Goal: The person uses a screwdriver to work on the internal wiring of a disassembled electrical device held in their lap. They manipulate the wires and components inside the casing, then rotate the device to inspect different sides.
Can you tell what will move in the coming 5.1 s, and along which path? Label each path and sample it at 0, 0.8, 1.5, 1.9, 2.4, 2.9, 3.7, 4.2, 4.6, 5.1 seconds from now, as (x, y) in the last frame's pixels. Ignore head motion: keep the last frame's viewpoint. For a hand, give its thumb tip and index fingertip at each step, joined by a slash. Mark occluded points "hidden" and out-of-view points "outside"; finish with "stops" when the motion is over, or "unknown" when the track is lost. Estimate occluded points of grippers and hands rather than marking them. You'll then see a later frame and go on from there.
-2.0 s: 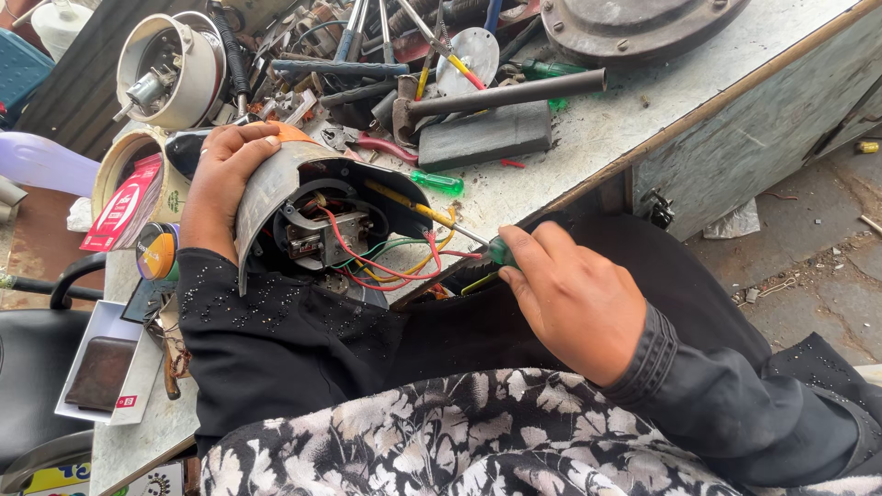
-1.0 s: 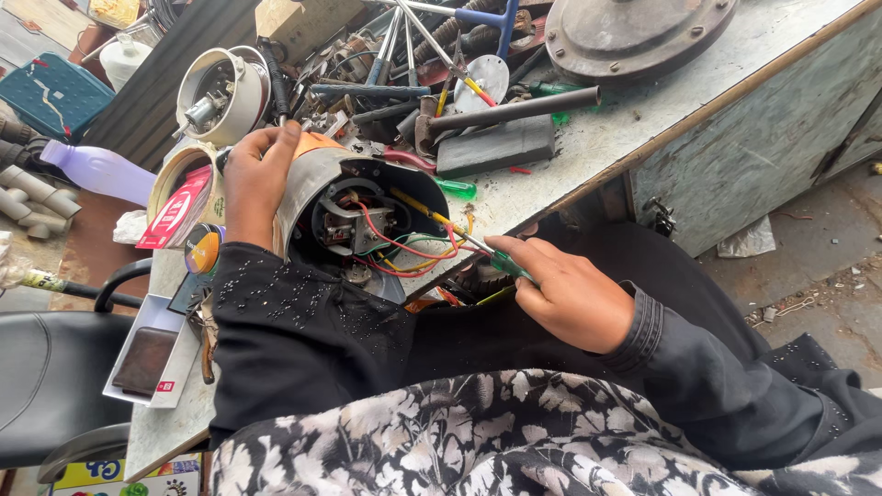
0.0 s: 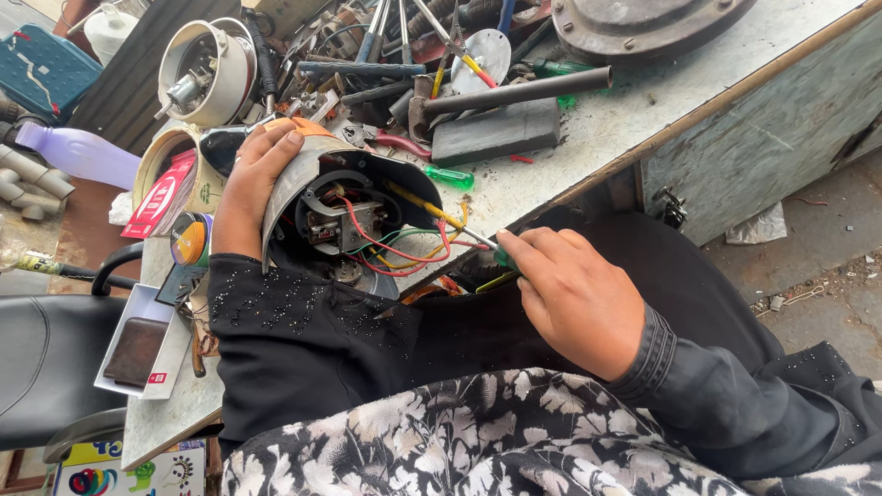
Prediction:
right hand: (524, 285)/(502, 234) (523, 284)/(501, 233) (531, 277)/(512, 235) (523, 272)/(501, 232) (523, 285)/(494, 231) (506, 296)/(485, 247) (509, 292)/(493, 244) (506, 293)/(490, 247) (511, 289)/(494, 243) (535, 276)/(501, 224)

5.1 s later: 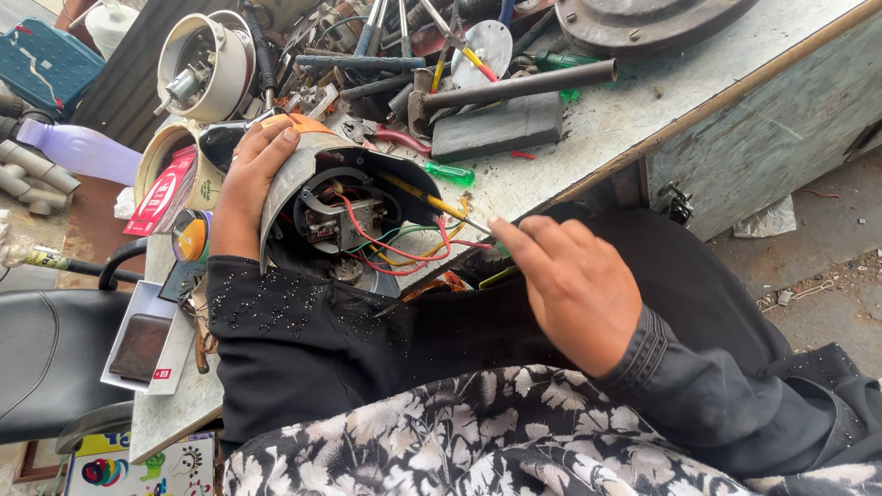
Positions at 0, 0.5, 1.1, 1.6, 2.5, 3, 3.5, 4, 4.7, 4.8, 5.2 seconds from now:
green-handled screwdriver with yellow-sleeved shaft: (475, 226) (461, 246) (467, 232) (473, 227) (472, 238) stops
left hand: (290, 137)/(289, 125) (288, 139)/(287, 125) (270, 134)/(271, 124) (262, 306)/(253, 271) (337, 288)/(280, 265) stops
right hand: (533, 271)/(497, 218) (497, 292)/(485, 248) (511, 278)/(484, 232) (509, 262)/(499, 224) (509, 284)/(499, 235) (509, 284)/(498, 233) (505, 285)/(492, 233) (512, 280)/(508, 225) (509, 269)/(504, 219) (517, 277)/(499, 229) (507, 280)/(499, 235)

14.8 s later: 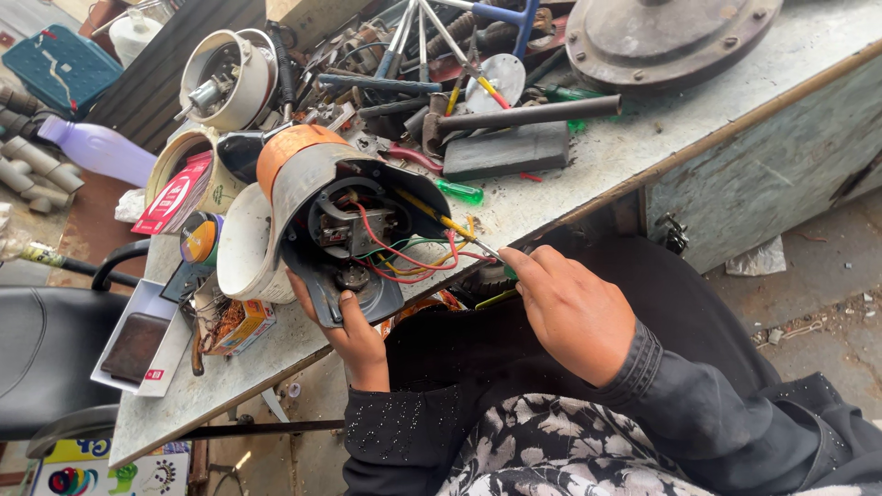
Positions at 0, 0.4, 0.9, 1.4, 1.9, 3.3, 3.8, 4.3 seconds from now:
green-handled screwdriver with yellow-sleeved shaft: (482, 245) (480, 246) (466, 255) (470, 219) (464, 261) (466, 247) stops
right hand: (522, 289)/(504, 252) (519, 284)/(510, 246) (512, 308)/(493, 246) (570, 254)/(524, 224) (506, 295)/(498, 258) (517, 317)/(485, 285) stops

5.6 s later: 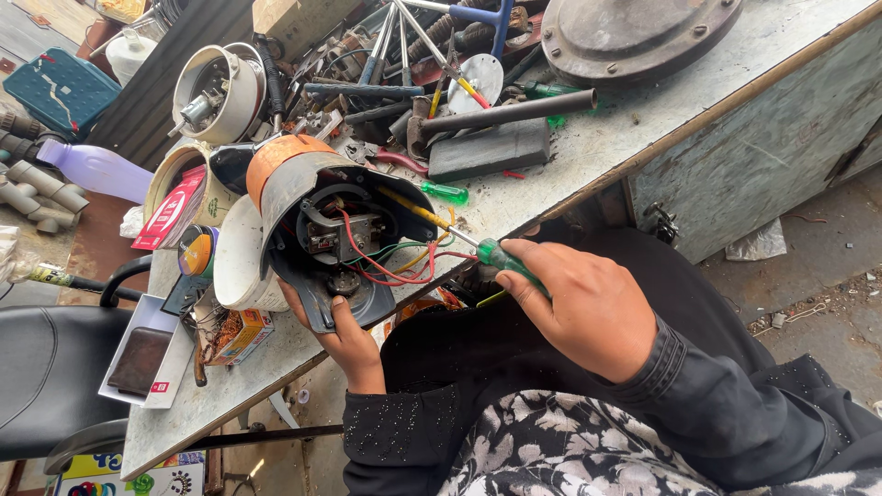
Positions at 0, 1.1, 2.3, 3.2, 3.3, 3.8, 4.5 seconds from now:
right hand: (504, 280)/(506, 243) (510, 285)/(499, 244) (504, 295)/(490, 249) (505, 298)/(490, 247) (505, 298)/(489, 247) (508, 293)/(490, 247) (503, 289)/(490, 244)

